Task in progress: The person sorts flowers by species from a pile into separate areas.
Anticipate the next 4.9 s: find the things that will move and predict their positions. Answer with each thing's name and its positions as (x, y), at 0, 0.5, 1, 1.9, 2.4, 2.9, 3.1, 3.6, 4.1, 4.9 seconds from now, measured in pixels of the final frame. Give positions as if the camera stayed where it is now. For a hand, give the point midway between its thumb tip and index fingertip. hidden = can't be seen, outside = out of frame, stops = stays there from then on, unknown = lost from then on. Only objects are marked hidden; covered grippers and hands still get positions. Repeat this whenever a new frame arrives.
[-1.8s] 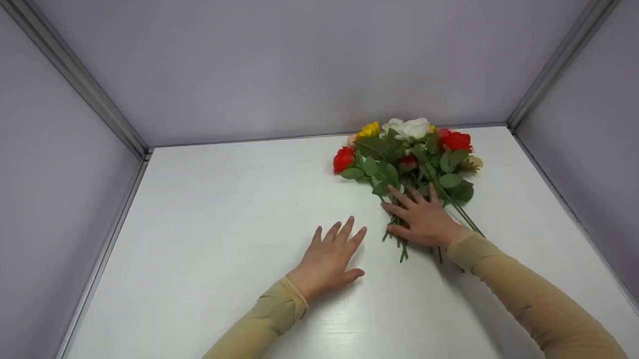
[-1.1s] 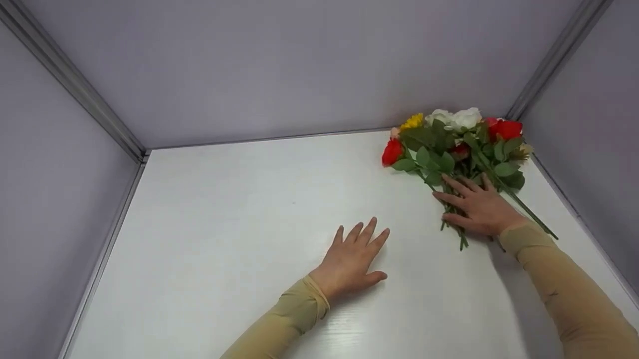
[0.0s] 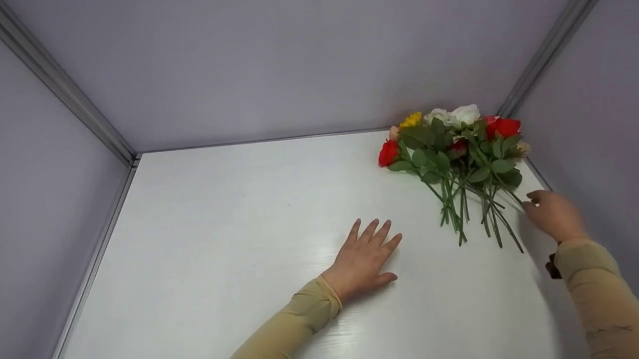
open white rose: (483, 160) (484, 160) (483, 158) (317, 173) (293, 179) (244, 187) (198, 195) (176, 201) stops
right hand: (520, 198) (520, 211) (511, 210) (334, 240) (308, 251) (296, 244) (289, 244) (284, 244) (296, 242) (366, 206)

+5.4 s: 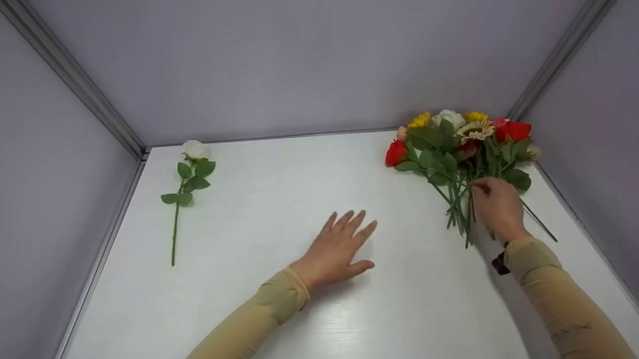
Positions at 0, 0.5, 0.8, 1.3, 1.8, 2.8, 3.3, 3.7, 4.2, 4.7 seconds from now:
red rose: (503, 173) (503, 173) (502, 174) (494, 167) (402, 176) (327, 192) (195, 178) (155, 193) (172, 194) (172, 194)
left hand: (374, 241) (428, 269) (429, 273) (420, 259) (379, 235) (322, 231) (198, 215) (162, 228) (173, 223) (174, 223)
right hand: (471, 184) (500, 180) (495, 183) (486, 171) (398, 185) (330, 198) (309, 220) (289, 234) unknown

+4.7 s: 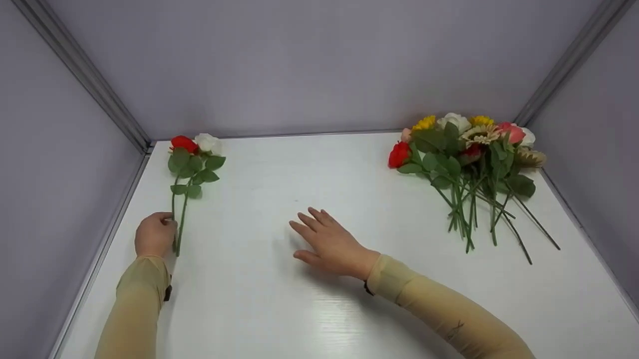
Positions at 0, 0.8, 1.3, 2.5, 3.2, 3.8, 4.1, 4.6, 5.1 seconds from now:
red rose: (440, 182) (440, 182) (440, 182) (438, 181) (399, 177) (348, 187) (344, 185) (341, 187) (245, 172)
left hand: (176, 217) (242, 196) (369, 247) (416, 267) (375, 218) (351, 206) (347, 206) (342, 208) (245, 193)

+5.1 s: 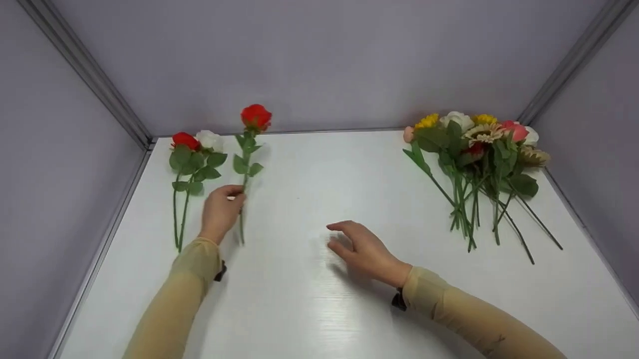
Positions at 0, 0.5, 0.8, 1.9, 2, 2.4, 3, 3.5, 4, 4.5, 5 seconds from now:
red rose: (247, 170) (175, 178) (181, 182) stops
pink rose: (500, 177) (500, 177) (500, 177) (500, 177) (500, 177) (500, 177) (500, 177) (499, 178) (501, 176) (499, 163) (407, 179)
left hand: (247, 191) (175, 197) (178, 203) (259, 192) (279, 200) (349, 237) (420, 281) unknown
right hand: (329, 235) (303, 235) (306, 237) (348, 215) (361, 208) (420, 185) (507, 182) (496, 190) (496, 185) (492, 173) (404, 194)

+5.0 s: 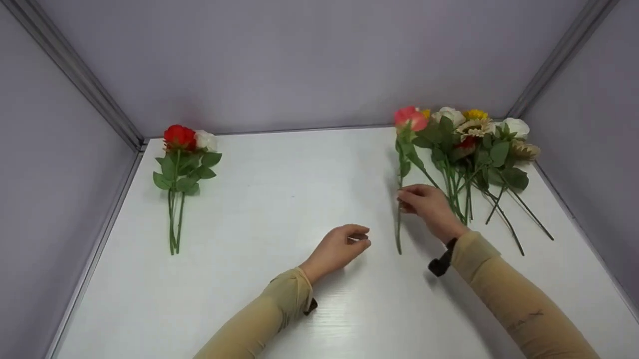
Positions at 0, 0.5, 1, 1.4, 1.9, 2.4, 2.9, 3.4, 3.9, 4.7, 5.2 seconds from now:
pink rose: (401, 175) (342, 174) (339, 176) (341, 178) (339, 180) (278, 173) (190, 182) (189, 188) (191, 188) (181, 177) (180, 184)
left hand: (370, 234) (341, 229) (340, 227) (342, 226) (339, 225) (269, 213) (177, 212) (173, 219) (174, 221) (171, 217) (175, 220)
right hand: (399, 190) (341, 191) (337, 191) (339, 191) (337, 193) (327, 199) (293, 215) (290, 221) (293, 224) stops

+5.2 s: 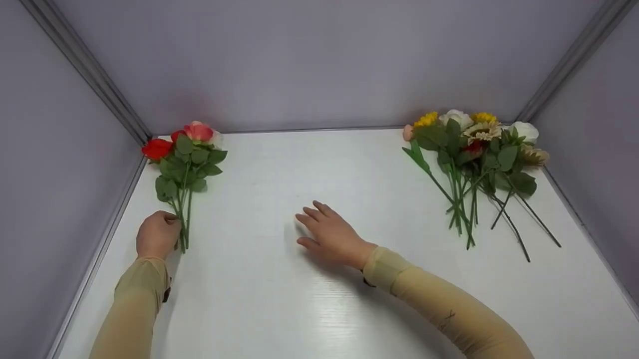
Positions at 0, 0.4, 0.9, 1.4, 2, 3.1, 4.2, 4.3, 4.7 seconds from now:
round white rose: (502, 168) (502, 168) (502, 168) (502, 168) (500, 168) (490, 161) (337, 182) (335, 179) (328, 171)
left hand: (179, 217) (179, 204) (288, 209) (389, 250) unknown
right hand: (300, 226) (308, 219) (368, 186) (465, 173) (470, 186) (476, 172) (338, 217) (336, 222) (328, 241)

